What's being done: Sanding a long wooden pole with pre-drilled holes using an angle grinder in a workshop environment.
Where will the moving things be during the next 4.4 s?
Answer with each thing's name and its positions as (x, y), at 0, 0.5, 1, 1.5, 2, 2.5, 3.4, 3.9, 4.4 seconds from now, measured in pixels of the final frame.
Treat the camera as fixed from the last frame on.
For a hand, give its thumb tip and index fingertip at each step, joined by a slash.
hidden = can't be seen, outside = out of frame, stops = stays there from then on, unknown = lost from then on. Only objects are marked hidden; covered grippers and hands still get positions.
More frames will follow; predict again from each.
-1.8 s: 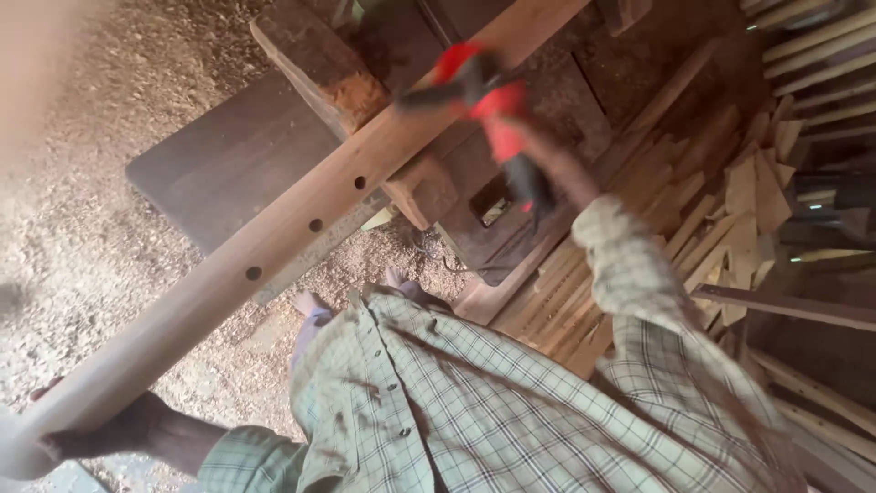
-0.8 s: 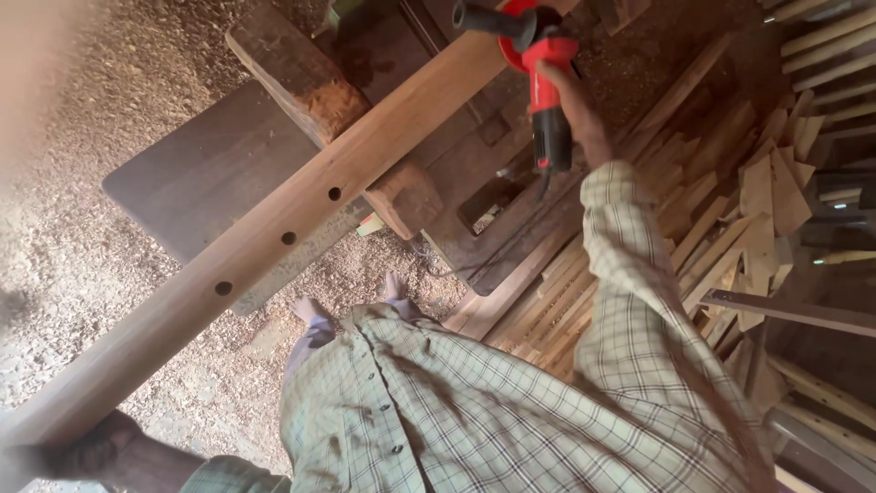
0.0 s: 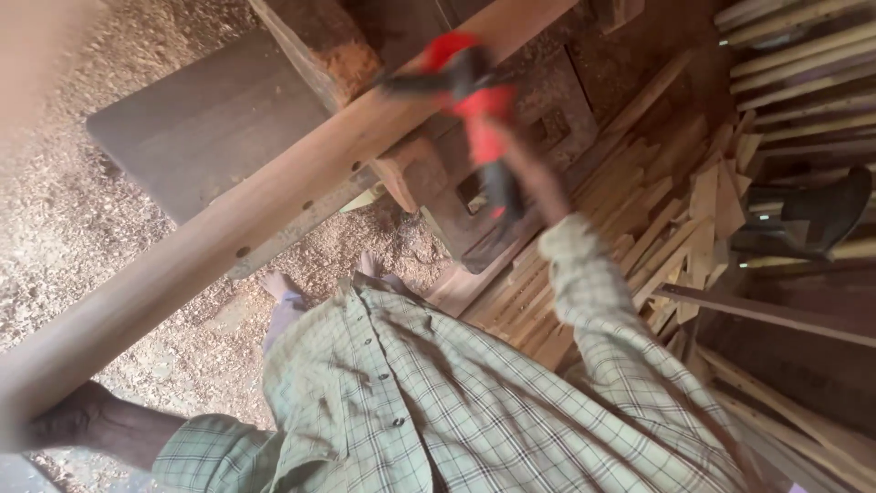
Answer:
red and black angle grinder: (480, 110) (393, 158) (508, 78) (353, 183) (504, 85) (357, 184) (341, 233) (486, 109) (377, 198)
long wooden pole with drilled holes: (309, 167) (291, 175) (302, 167) (267, 199) (303, 182) (375, 125) (353, 149) (313, 185) (297, 195)
left hand: (2, 412)/outside (7, 390)/outside outside (91, 413)/(41, 389) (5, 427)/(11, 373) (19, 407)/(28, 357) (21, 398)/outside (29, 394)/(19, 395) (63, 375)/(34, 362)
right hand: (483, 114)/(477, 130) (385, 173)/(386, 155) (500, 90)/(494, 100) (361, 209)/(350, 171) (504, 86)/(500, 109) (367, 220)/(368, 194) (348, 264)/(345, 237) (484, 113)/(479, 132) (381, 235)/(379, 229)

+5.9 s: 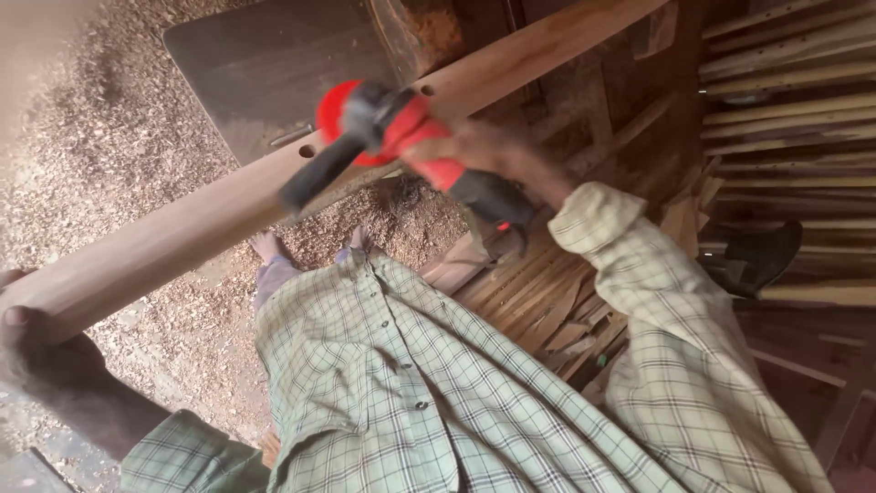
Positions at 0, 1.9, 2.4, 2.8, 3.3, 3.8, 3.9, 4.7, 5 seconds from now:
red and black angle grinder: (408, 134) (482, 104) (517, 35) (550, 26) (504, 77) (608, 37) (628, 23) (390, 120) (520, 70)
long wooden pole with drilled holes: (309, 164) hidden hidden (346, 69) (368, 79) (382, 70) (377, 78) (412, 51) (412, 51)
right hand: (419, 148)/(421, 151) (480, 138)/(477, 119) (509, 59)/(501, 70) (544, 39)/(533, 54) (506, 96)/(492, 75) (608, 46)/(588, 48) (622, 20)/(602, 36) (394, 144)/(382, 120) (518, 83)/(502, 98)

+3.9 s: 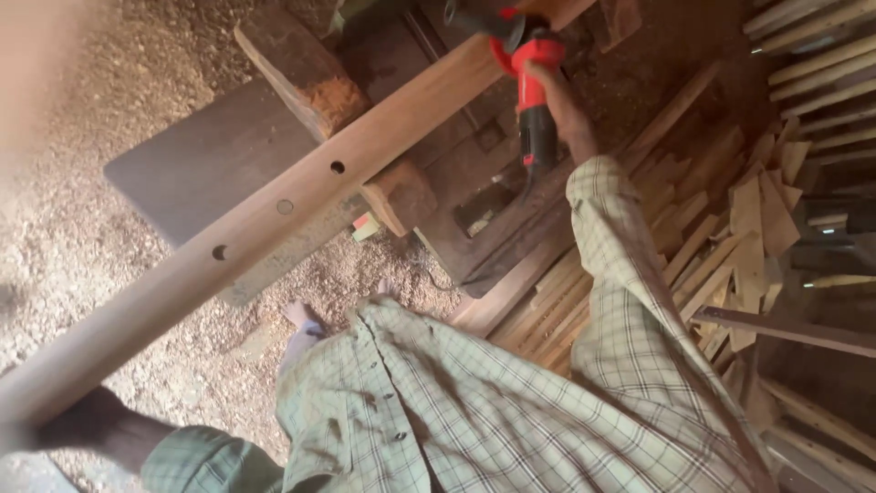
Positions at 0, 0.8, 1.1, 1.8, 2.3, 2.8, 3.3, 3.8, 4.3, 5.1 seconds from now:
red and black angle grinder: (535, 66) (322, 223) (446, 136) (219, 333) (333, 254) (177, 369) (462, 108) (490, 61) (558, 43) (522, 58)
long wooden pole with drilled holes: (315, 183) (453, 47) stops
left hand: outside/(7, 376) (86, 463)/(116, 440) (300, 313)/(284, 299) (379, 323)/(364, 312) (397, 323)/(358, 302) (328, 363)/(323, 352) (520, 192)/(498, 181) (542, 146)/(513, 137) (593, 126)/(562, 110) (586, 112)/(570, 109)
right hand: (525, 68)/(519, 82) (327, 244)/(318, 223) (444, 150)/(442, 162) (241, 373)/(241, 337) (337, 287)/(344, 277) (210, 411)/(222, 351) (473, 136)/(461, 139) (513, 92)/(498, 91) (566, 72)/(546, 68) (532, 81)/(513, 90)

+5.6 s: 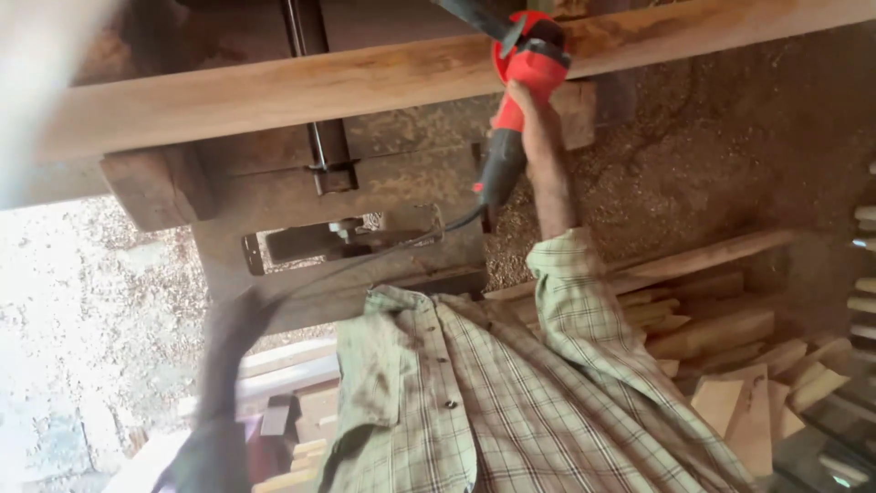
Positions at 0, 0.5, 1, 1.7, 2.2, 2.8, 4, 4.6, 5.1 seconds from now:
red and black angle grinder: (523, 88) (375, 66) (510, 32) (558, 13) outside (285, 131) (402, 175) (369, 163) (573, 117)
left hand: (290, 295)/(262, 316) (347, 269)/(317, 236) (560, 101)/(519, 95) (617, 62)/(547, 68) (604, 9)/(576, 35) (355, 212)/(318, 177) (450, 253)/(416, 205) (434, 241)/(405, 196) (568, 219)/(555, 182)
right hand: (515, 85)/(505, 97) (360, 81)/(364, 96) (513, 31)/(500, 60) outside/(548, 40) outside/(537, 3) (281, 173)/(289, 161) (391, 215)/(394, 195) (357, 207)/(355, 177) (575, 132)/(557, 135)

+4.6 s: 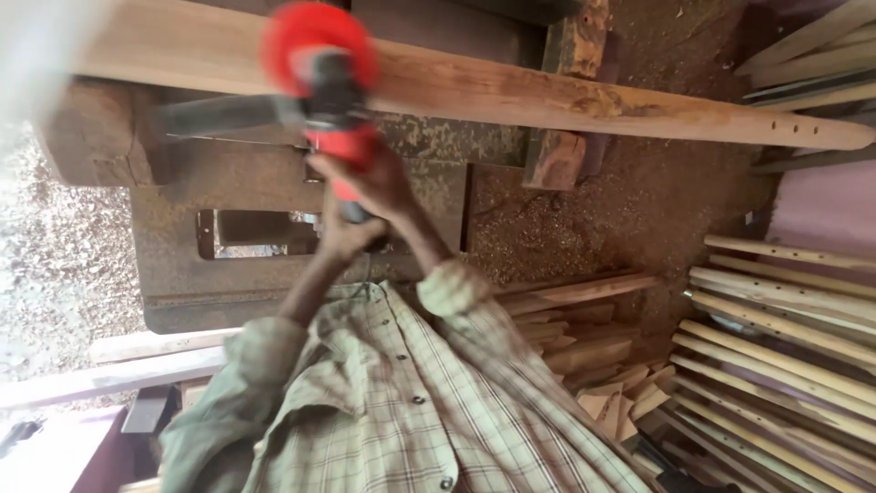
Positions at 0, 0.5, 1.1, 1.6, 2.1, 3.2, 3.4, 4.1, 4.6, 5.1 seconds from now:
red and black angle grinder: (338, 120) (530, 130) (478, 102) (638, 125) (382, 76) (510, 97) (549, 104) (335, 80) (580, 111) (540, 75)
long wooden pole with drilled holes: (411, 79) (411, 79) (411, 79) (411, 79) (411, 79) (451, 31) (429, 48) (491, 31) stops
left hand: (384, 223)/(359, 171) (516, 222)/(505, 187) (505, 206)/(480, 175) (619, 215)/(598, 178) (439, 183)/(429, 160) (271, 34)/(285, 1) (273, 59)/(302, 78) (399, 186)/(364, 151) (553, 203)/(530, 161) (533, 189)/(504, 154)
right hand: (317, 165)/(317, 134) (531, 143)/(512, 144) (468, 133)/(459, 130) (638, 133)/(613, 138) (372, 115)/(372, 101) (508, 105)/(495, 113) (549, 107)/(524, 116) (312, 118)/(322, 98) (586, 121)/(560, 128) (532, 91)/(512, 96)

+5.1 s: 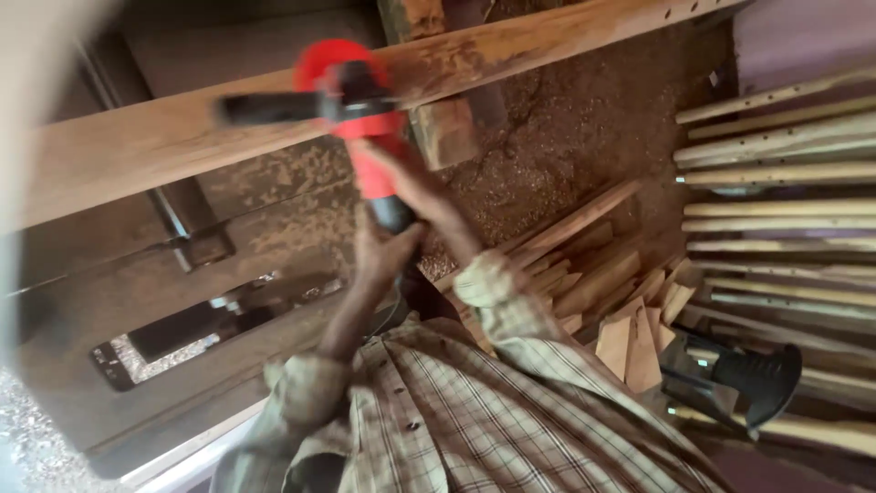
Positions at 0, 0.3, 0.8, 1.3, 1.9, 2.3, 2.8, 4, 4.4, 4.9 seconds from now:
red and black angle grinder: (365, 123) (440, 98) (250, 183) (427, 139) (439, 168) (291, 182) (441, 112) (330, 103) (282, 116) (312, 94)
left hand: (420, 228)/(381, 201) (468, 203)/(430, 170) (346, 261)/(313, 239) (454, 239)/(416, 206) (469, 258)/(433, 229) (379, 254)/(349, 237) (473, 209)/(438, 183) (414, 188)/(397, 176) (378, 187)/(350, 175) (391, 173)/(369, 157)
right hand: (361, 147)/(354, 150) (443, 107)/(431, 125) (237, 205)/(242, 199) (427, 149)/(418, 161) (425, 193)/(421, 187) (284, 217)/(286, 194) (442, 121)/(430, 129) (331, 119)/(328, 129) (276, 126)/(286, 140) (306, 95)/(310, 111)

